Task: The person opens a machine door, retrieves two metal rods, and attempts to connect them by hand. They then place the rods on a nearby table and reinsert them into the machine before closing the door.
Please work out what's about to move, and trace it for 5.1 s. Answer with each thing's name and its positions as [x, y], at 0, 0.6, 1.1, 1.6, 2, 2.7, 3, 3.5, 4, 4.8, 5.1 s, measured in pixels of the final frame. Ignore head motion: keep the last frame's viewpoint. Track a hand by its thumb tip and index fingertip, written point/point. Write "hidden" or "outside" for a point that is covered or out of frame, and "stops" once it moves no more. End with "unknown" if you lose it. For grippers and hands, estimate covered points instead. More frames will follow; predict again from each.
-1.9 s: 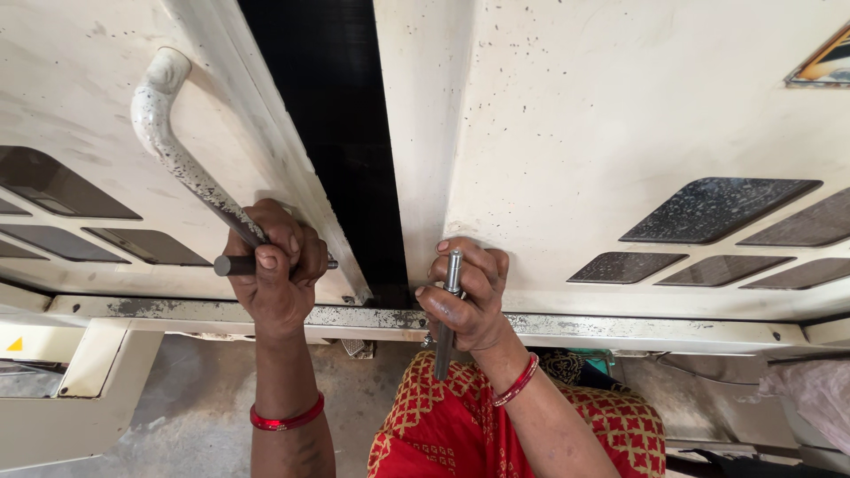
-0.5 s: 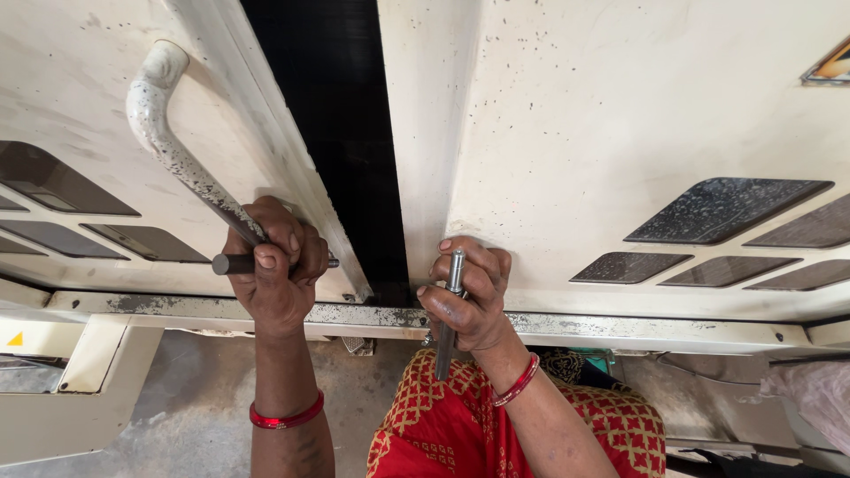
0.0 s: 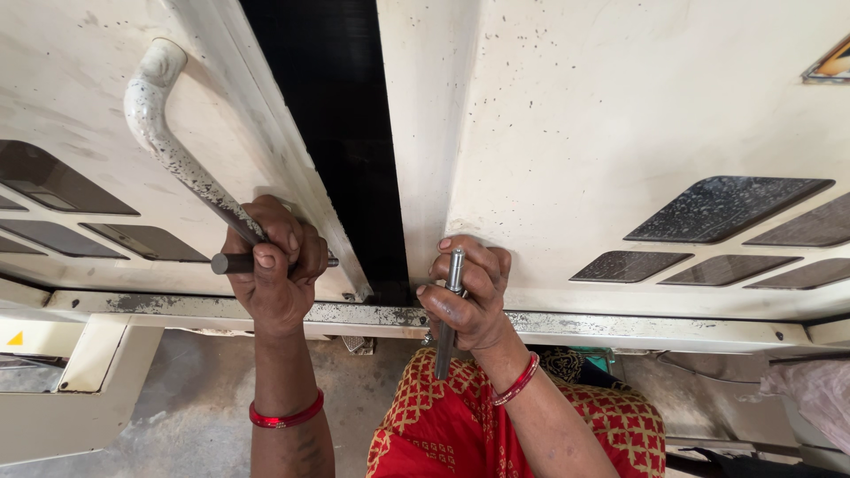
cream sliding machine door: [151, 162] [152, 161] [156, 160] [154, 162] [152, 162] [152, 161] [143, 166] [128, 168] outside outside outside
cream sliding machine door: [647, 165] [648, 164] [651, 164] [648, 164] [647, 165] [649, 167] [650, 167] [652, 168] [709, 189] [832, 333] hidden
dark metal rod with machined tip: [272, 263] [272, 262] [274, 261] [274, 262] [273, 261] [270, 261] [264, 263] [255, 261] [143, 263] outside outside
dark metal rod with machined tip: [449, 313] [449, 313] [450, 311] [449, 312] [448, 313] [452, 314] [456, 314] [453, 314] [516, 326] outside [681, 361]
left hand: [260, 255]/[287, 245] [260, 254]/[287, 244] [262, 252]/[290, 243] [263, 254]/[291, 241] [261, 254]/[290, 243] [267, 255]/[292, 245] [265, 256]/[291, 245] [265, 253]/[291, 246] [173, 258]/[197, 253] outside outside
right hand: [420, 282]/[425, 299] [421, 281]/[424, 297] [422, 280]/[427, 297] [423, 280]/[426, 295] [421, 277]/[426, 297] [425, 279]/[430, 296] [427, 279]/[434, 297] [423, 282]/[431, 295] [489, 293]/[497, 294] outside unknown

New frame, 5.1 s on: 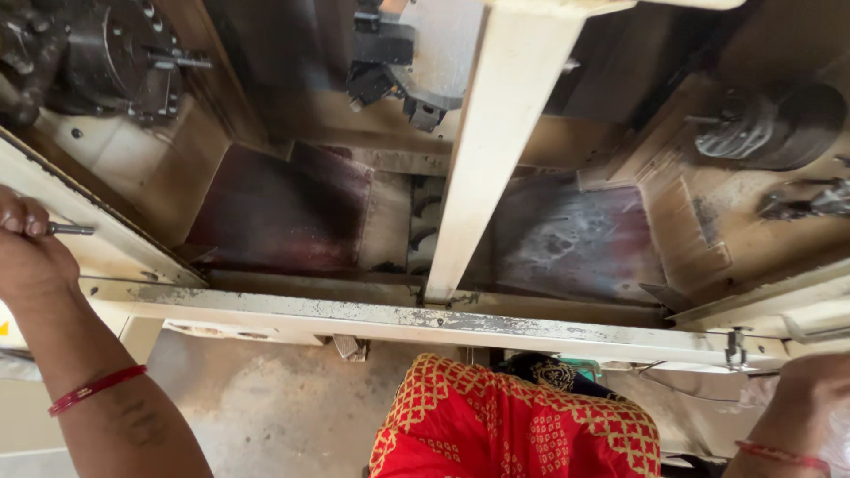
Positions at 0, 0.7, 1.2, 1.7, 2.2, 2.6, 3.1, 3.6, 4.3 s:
cream sliding machine door: [66, 219] outside stops
dark metal rod with machined tip: [33, 226] [136, 219] [140, 74] [258, 233] [251, 250] [243, 242] [244, 235] [237, 230] [235, 231]
dark metal rod with machined tip: [671, 302] [374, 274] [381, 265] [367, 233] [233, 48] [199, 32] [189, 16] [193, 21] [197, 26]
shiny machined metal rod: [182, 61] [182, 61] [131, 35] [305, 234] [282, 241] [275, 228] [273, 218] [266, 212] [264, 213]
left hand: outside/[8, 236] [145, 204]/[154, 204] [178, 60]/[177, 66] [282, 231]/[301, 207] [270, 251]/[262, 220] [259, 242]/[249, 208] [258, 237]/[243, 200] [252, 228]/[235, 194] [250, 228]/[232, 197]

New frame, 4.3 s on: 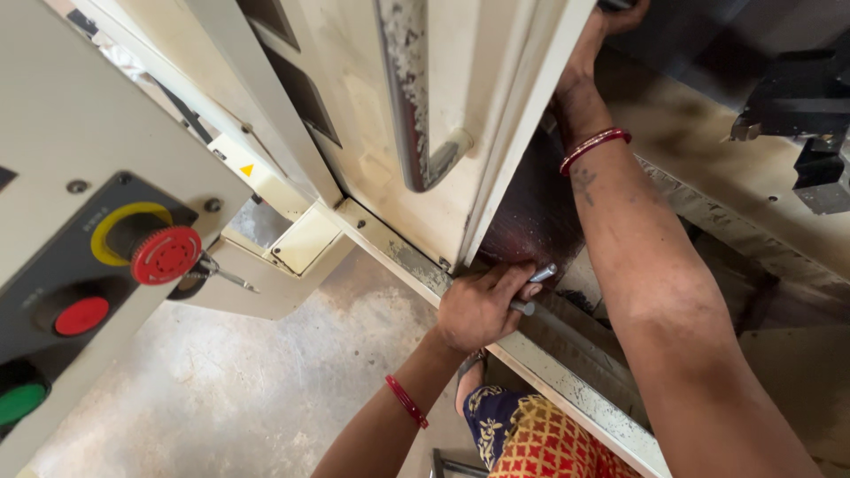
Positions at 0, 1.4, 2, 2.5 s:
dark metal rod with machined tip: [505, 300] outside outside outside
shiny machined metal rod: [534, 278] outside outside outside
left hand: [519, 304]/[531, 266] outside outside outside
right hand: [585, 5]/outside outside outside outside

